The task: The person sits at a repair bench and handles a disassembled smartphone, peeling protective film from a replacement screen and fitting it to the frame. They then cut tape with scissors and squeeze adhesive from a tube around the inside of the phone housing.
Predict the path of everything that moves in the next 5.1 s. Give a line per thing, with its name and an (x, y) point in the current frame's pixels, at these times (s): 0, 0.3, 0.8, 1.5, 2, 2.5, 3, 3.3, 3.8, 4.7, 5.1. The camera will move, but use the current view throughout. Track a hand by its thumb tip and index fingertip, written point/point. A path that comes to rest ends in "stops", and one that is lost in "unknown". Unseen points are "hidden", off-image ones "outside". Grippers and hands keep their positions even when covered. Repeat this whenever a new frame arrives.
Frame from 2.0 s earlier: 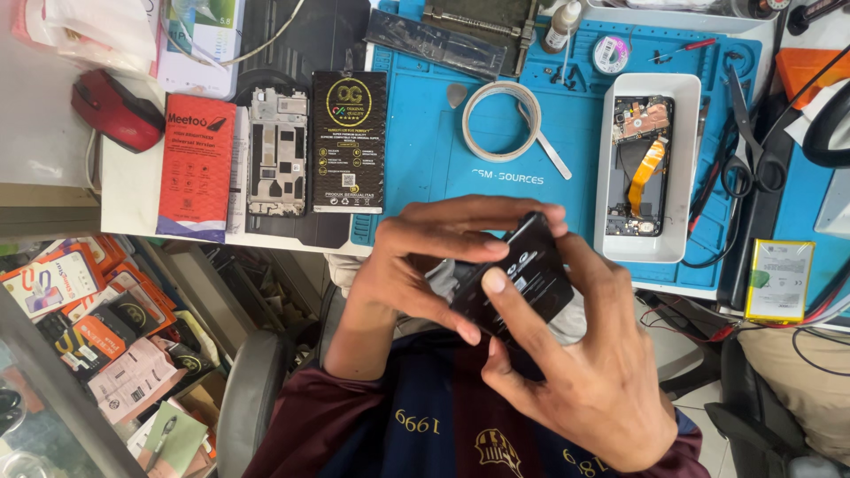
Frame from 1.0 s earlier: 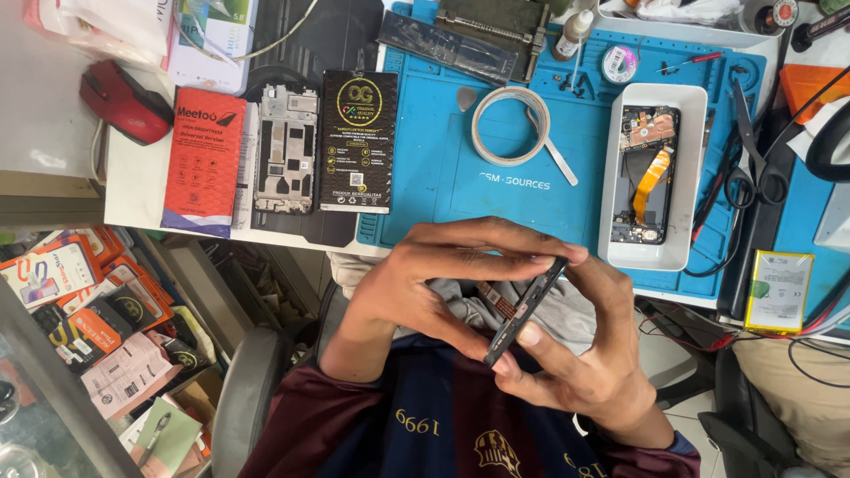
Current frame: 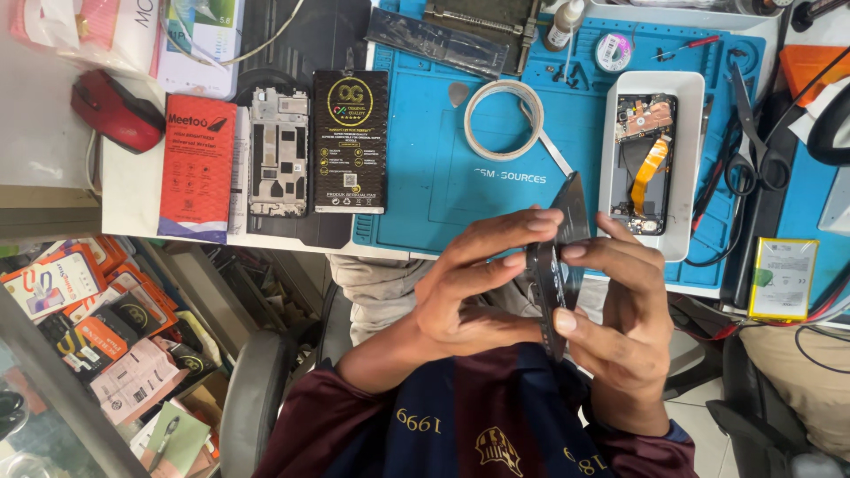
replacement phone screen: (563, 259) (557, 246) (575, 230) (644, 213) (653, 198) (639, 167) (577, 197) (561, 207) (556, 206) (583, 176) (649, 131)
left hand: (569, 338)/(521, 256) (572, 320)/(499, 272) (572, 316)/(508, 301) (527, 297)/(503, 238) (509, 262)/(495, 211) (517, 259)/(498, 211) (540, 317)/(534, 281) (534, 327)/(525, 294) (525, 328)/(541, 293) (547, 303)/(534, 255) (525, 229)/(505, 156)
right hand: (543, 315)/(555, 311) (552, 315)/(565, 310) (529, 325)/(548, 322) (535, 302)/(535, 319) (564, 280)/(565, 287) (610, 233)/(684, 161) (608, 236)/(605, 154) (596, 238)/(586, 162) (595, 234)/(593, 153) (571, 254)/(621, 136) (564, 209)/(730, 106)

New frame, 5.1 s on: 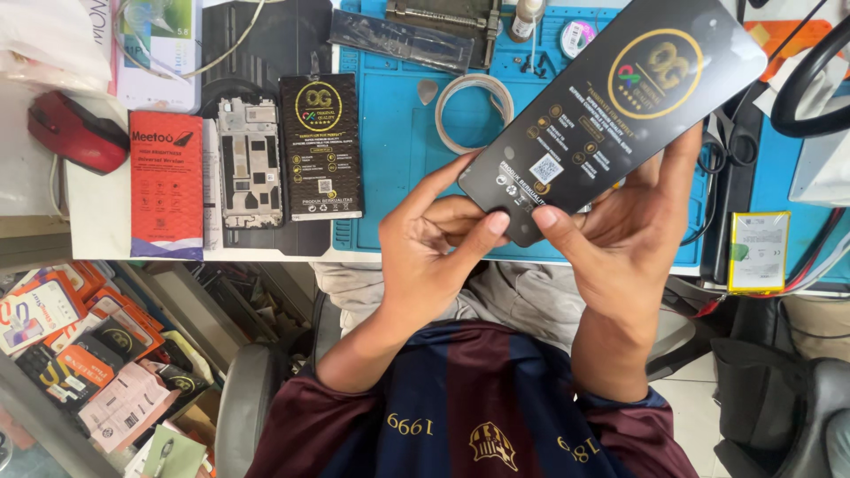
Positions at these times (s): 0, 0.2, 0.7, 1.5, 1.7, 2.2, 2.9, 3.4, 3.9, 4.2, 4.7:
replacement phone screen: (614, 117) (611, 116) (607, 113) (567, 142) (592, 169) (608, 177) (601, 175) (597, 171) (597, 169) (590, 164) (591, 222)
cable lead with red and black clips: (705, 303) (705, 303) (705, 303) (705, 303) (705, 303) (698, 300) (708, 298) (718, 300) (733, 304) (714, 305) (714, 305)
left hand: (501, 223)/(476, 151) (497, 218)/(474, 149) (489, 218)/(469, 157) (482, 222)/(465, 189) (509, 237)/(498, 207) (534, 244)/(523, 214) (531, 242)/(521, 212) (531, 237)/(521, 208) (529, 236)/(519, 207) (521, 237)/(510, 207) (513, 271)/(498, 246)
right hand: (537, 200)/(691, 86) (538, 203)/(687, 91) (534, 207)/(683, 99) (534, 243)/(608, 163) (568, 279)/(636, 218) (721, 307)/(710, 297) (696, 292)/(691, 283) (699, 292)/(693, 287) (708, 292)/(691, 281) (729, 320)/(713, 321) (786, 279)/(814, 233)

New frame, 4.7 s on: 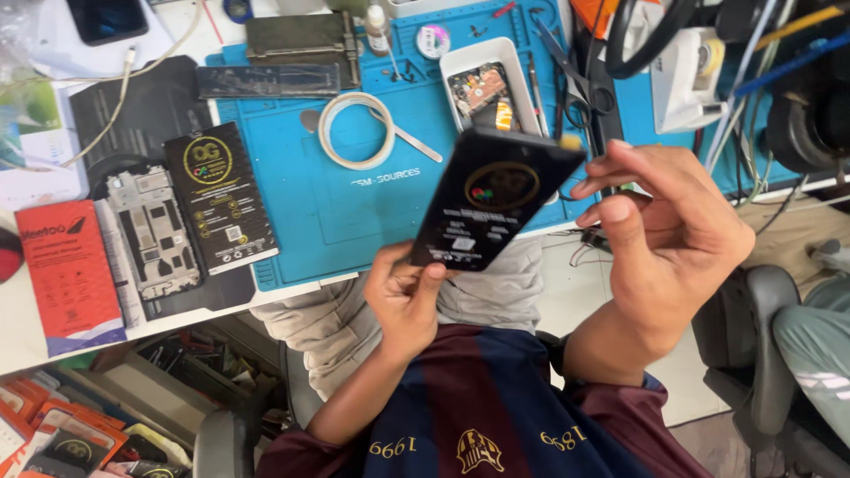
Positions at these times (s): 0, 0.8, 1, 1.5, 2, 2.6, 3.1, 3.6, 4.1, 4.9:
replacement phone screen: (494, 199) (461, 258) (460, 258) (435, 156) (455, 169) (453, 170) (422, 134) (419, 141) (387, 140) (217, 199)
silver phone frame with black rim: hidden (472, 254) (471, 254) hidden hidden (457, 172) (420, 132) (404, 126) (242, 138) (33, 297)
left hand: (437, 264)/(421, 245) (411, 242)/(404, 232) (412, 246)/(404, 236) (411, 276)/(406, 237) (426, 256)/(432, 216) (443, 258)/(477, 218) (438, 234)/(409, 169) (423, 228)/(373, 164) (326, 229)/(245, 159) (68, 373)/(62, 278)
right hand: (611, 200)/(625, 154) (536, 256)/(568, 226) (530, 256)/(560, 225) (530, 73)/(523, 67) (531, 66)/(518, 63) (509, 74)/(497, 69) (436, 196)/(453, 112) (435, 197)/(432, 130) (436, 159)/(394, 126) (290, 150)/(260, 175)

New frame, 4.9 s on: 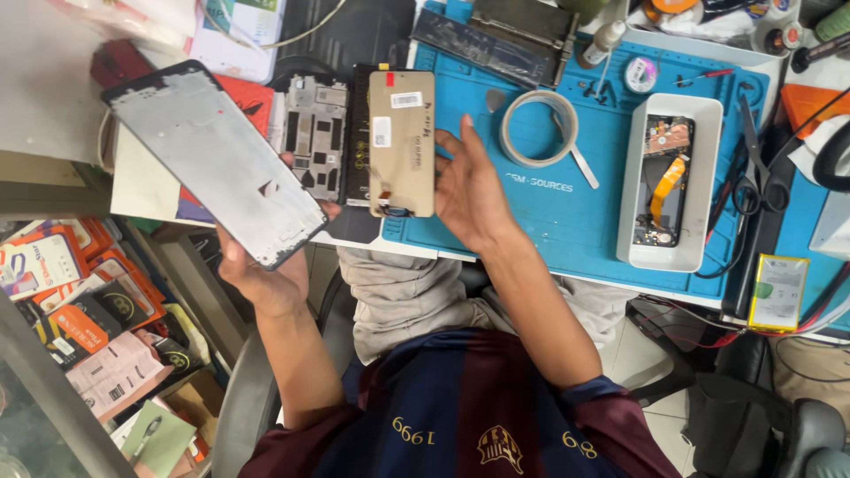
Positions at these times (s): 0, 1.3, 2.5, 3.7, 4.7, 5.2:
silver phone frame with black rim: (215, 162) (557, 198) (530, 221) stops
white tape roll: (538, 127) (538, 127) (589, 139) (607, 206) (544, 185) (540, 197)
left hand: (231, 247)/(233, 153) (529, 266)/(539, 198) (550, 195)/(563, 182) (613, 267)/(626, 215) (538, 170)/(546, 159) (544, 186)/(541, 174)
right hand: (470, 120)/(415, 129) (596, 201)/(593, 184) (598, 194)/(619, 142) (569, 250)/(589, 235) (524, 224)/(540, 197) (649, 101)/(668, 78)

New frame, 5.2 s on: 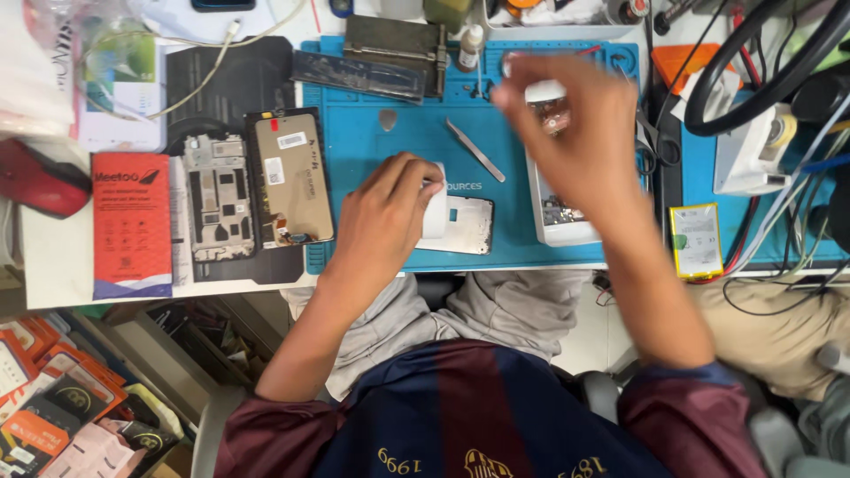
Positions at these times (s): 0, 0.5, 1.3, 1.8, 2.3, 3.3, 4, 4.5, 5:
black-handled scissors: (652, 137) (647, 133) (641, 129) (681, 212) (544, 238) (518, 227) (524, 227) stops
left hand: (439, 191)/(430, 180) (438, 238)/(441, 207) (442, 247)/(442, 232) (440, 234)/(455, 206) (435, 220)/(446, 165) (441, 216)/(442, 141) stops
right hand: (502, 93)/(512, 69) outside (643, 163)/(665, 141) (685, 247)/(693, 205) (557, 283)/(537, 232) (541, 263)/(517, 224) (541, 258)/(523, 219) stops

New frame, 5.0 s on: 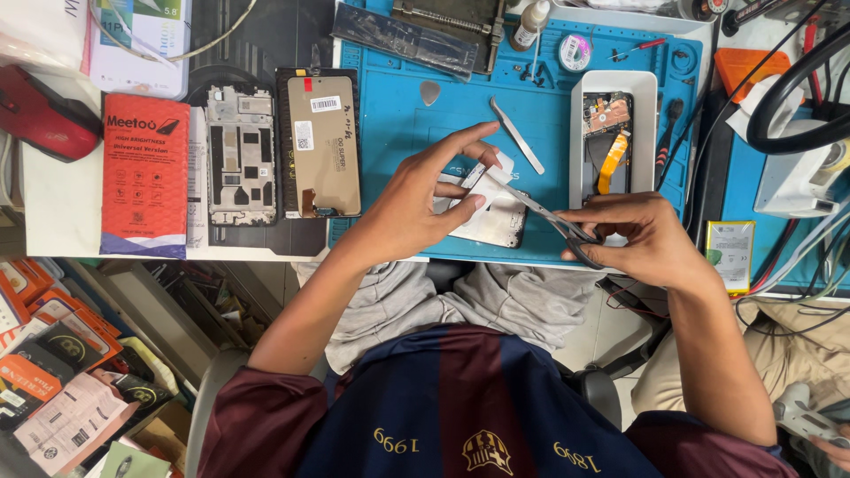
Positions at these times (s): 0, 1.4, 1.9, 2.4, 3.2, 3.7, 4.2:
white tape roll: (478, 189) (432, 208) (419, 212) (421, 201) outside hidden hidden
small white tape strip: (502, 163) (369, 104) (354, 130) (338, 133) (372, 104) (141, 81) (379, 106)
left hand: (483, 204)/(497, 122) (402, 193)/(375, 119) (411, 206)/(352, 145) (422, 197)/(315, 144) (458, 213)/(351, 145) (267, 169)/(88, 120) (384, 174)/(275, 104)

